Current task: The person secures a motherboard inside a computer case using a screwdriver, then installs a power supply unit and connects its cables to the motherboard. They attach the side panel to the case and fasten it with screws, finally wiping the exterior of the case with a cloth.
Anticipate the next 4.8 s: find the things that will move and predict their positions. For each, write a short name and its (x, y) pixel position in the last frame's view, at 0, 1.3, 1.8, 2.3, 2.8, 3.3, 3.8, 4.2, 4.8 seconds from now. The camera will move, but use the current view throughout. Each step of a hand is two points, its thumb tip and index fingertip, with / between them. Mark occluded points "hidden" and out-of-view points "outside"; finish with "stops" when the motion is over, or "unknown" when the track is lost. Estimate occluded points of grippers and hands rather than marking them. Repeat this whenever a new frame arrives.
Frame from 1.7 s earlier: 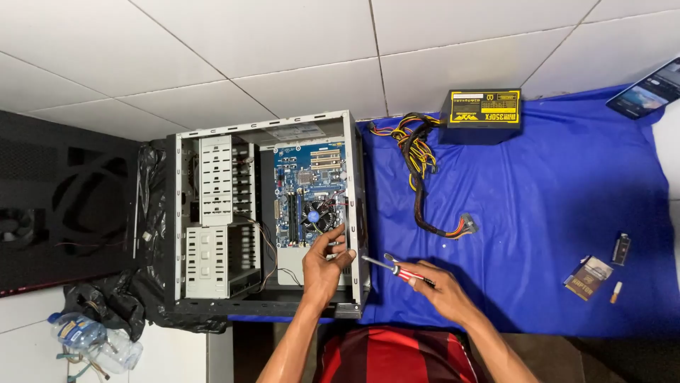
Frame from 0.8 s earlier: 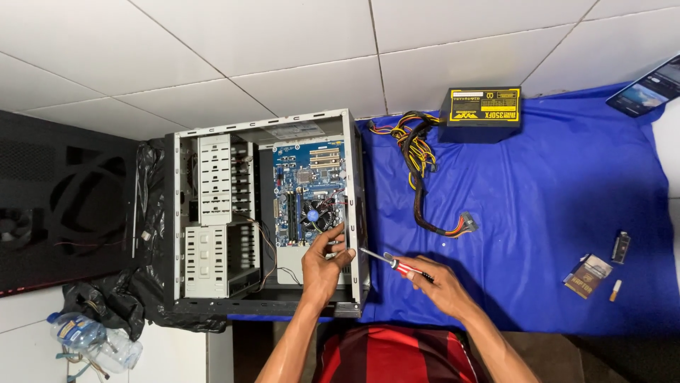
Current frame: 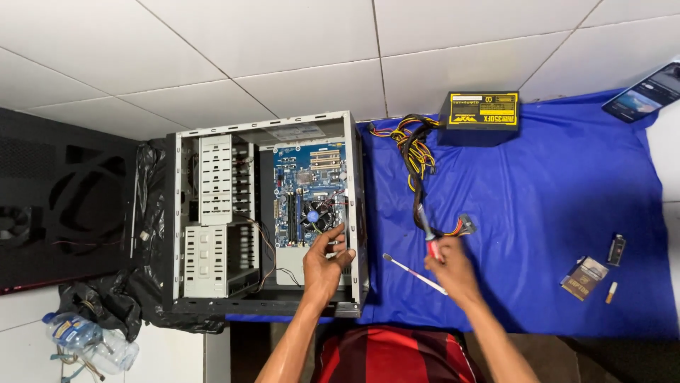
screwdriver with red flag-pattern handle: (430, 240) (381, 237) (379, 231) (383, 240) (379, 239) (373, 251) (383, 244) (412, 265) (400, 264)
right hand: (426, 257)/(430, 248) (363, 255)/(362, 246) (362, 249)/(365, 242) (362, 245)/(360, 249) (365, 253)/(365, 245) (363, 248)/(364, 250) (365, 254)/(368, 243) (420, 274)/(411, 254) (409, 274)/(397, 254)

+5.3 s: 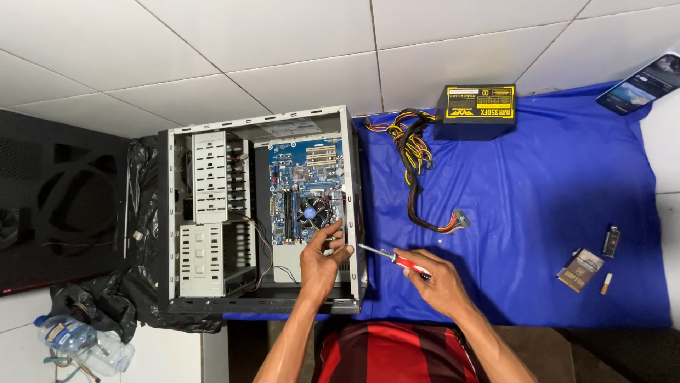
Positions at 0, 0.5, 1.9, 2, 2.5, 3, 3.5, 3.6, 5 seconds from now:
screwdriver with red flag-pattern handle: (398, 260) (400, 248) (402, 249) (400, 247) (401, 250) (401, 247) stops
right hand: (407, 271)/(395, 249) (414, 247)/(399, 241) (413, 256)/(409, 241) (409, 253)/(403, 241) (410, 262)/(413, 238) (407, 260)/(406, 234) (405, 244)/(402, 231) (405, 240)/(404, 234) (404, 247)/(402, 235)

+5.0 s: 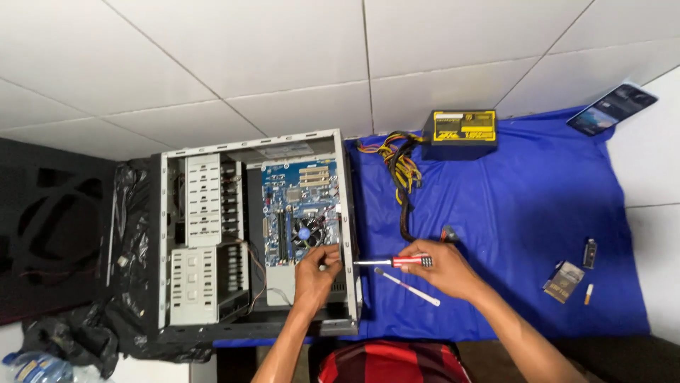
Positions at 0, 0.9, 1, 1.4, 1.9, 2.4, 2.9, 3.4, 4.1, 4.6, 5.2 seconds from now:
screwdriver with red flag-pattern handle: (395, 262) (468, 232) stops
black and yellow power supply unit: (460, 134) (466, 144) (497, 137) (452, 152) hidden outside (224, 302) (278, 296) (285, 303) (303, 305) (307, 303)
black, yellow and red power cable bundle: (404, 179) (404, 179) (412, 192) (328, 177) (51, 128) (57, 255) (198, 272) (262, 277) (258, 280) (273, 278) (275, 273)
left hand: (339, 265)/(340, 247) (309, 270)/(295, 244) (291, 269)/(274, 231) outside/(253, 188) outside outside (125, 328)/(126, 338) (235, 309)/(233, 305) (227, 311)/(216, 330) (237, 320)/(232, 323) (196, 282)/(200, 259)
right hand: (401, 267)/(398, 255) (488, 154)/(456, 117) (539, 172)/(478, 123) unknown

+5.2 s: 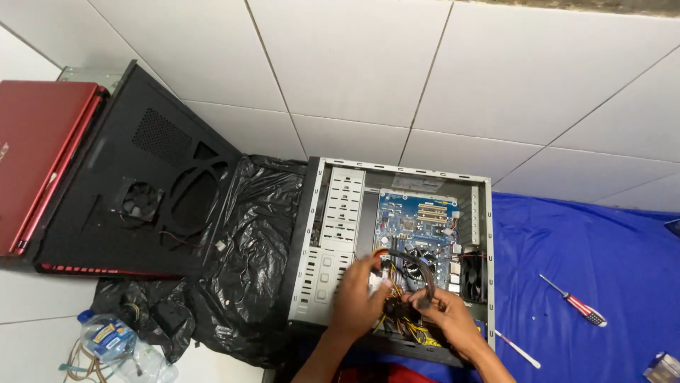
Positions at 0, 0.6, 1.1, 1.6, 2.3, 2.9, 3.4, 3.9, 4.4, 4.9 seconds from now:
black, yellow and red power cable bundle: (404, 293) (412, 286) (409, 319) (404, 326) (401, 324) (400, 327) (396, 326) (400, 317) (388, 306) (379, 296)
left hand: (387, 279)/(380, 260) (389, 315)/(391, 307) (397, 327)/(391, 328) (396, 327)/(388, 331) (396, 332)/(393, 334) (382, 333)/(393, 335) (377, 334)/(384, 338) (373, 327)/(384, 330) (378, 338)/(376, 284) (380, 301)/(376, 299)
right hand: (412, 302)/(407, 302) (420, 223)/(415, 219) (397, 239)/(400, 243) (394, 239)/(391, 247) (387, 246)/(386, 249) (387, 241)/(380, 250) (384, 231)/(375, 241) (366, 276)/(364, 274) (367, 230)/(372, 237) (407, 208)/(404, 204)

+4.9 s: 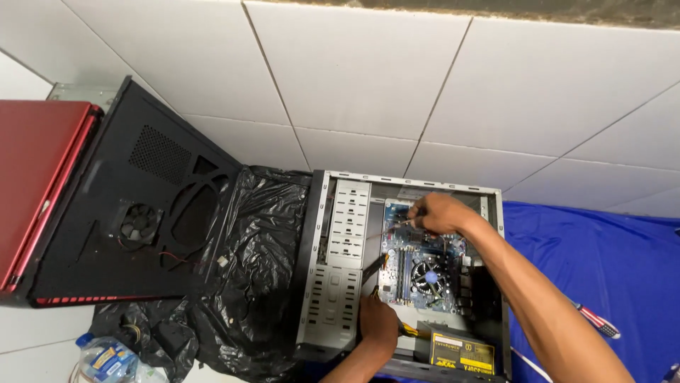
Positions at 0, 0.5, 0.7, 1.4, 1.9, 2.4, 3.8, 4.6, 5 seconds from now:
left hand: (385, 318)/(381, 315) (404, 247)/(397, 253) (398, 233)/(398, 239) (382, 217)/(381, 218) (383, 204)/(383, 204) stops
right hand: (412, 225)/(409, 220) (435, 259)/(434, 269) (444, 256)/(441, 258) (407, 232)/(404, 231) (392, 228)/(389, 225) (392, 228)/(388, 226) (393, 234)/(393, 233) (397, 237)/(388, 232) (391, 236)/(386, 232)

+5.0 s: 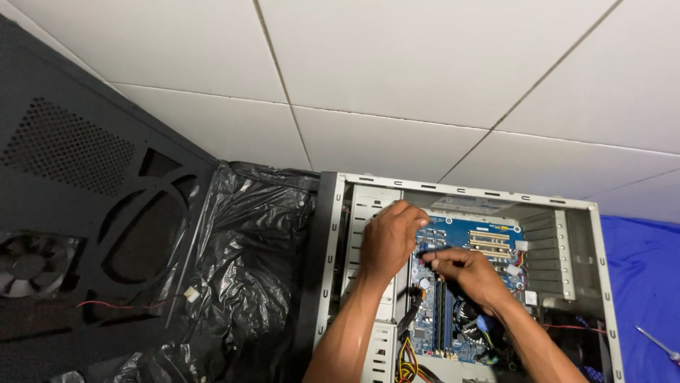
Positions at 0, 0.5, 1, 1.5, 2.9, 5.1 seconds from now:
left hand: (426, 219)/(425, 222) (426, 220)/(425, 221) (428, 219)/(425, 221) (428, 220)/(426, 224) (401, 315)/(406, 297) outside
right hand: (433, 264)/(424, 257) (424, 248)/(423, 249) (426, 251)/(433, 246) (424, 249)/(432, 241) outside (576, 324)/(572, 297)

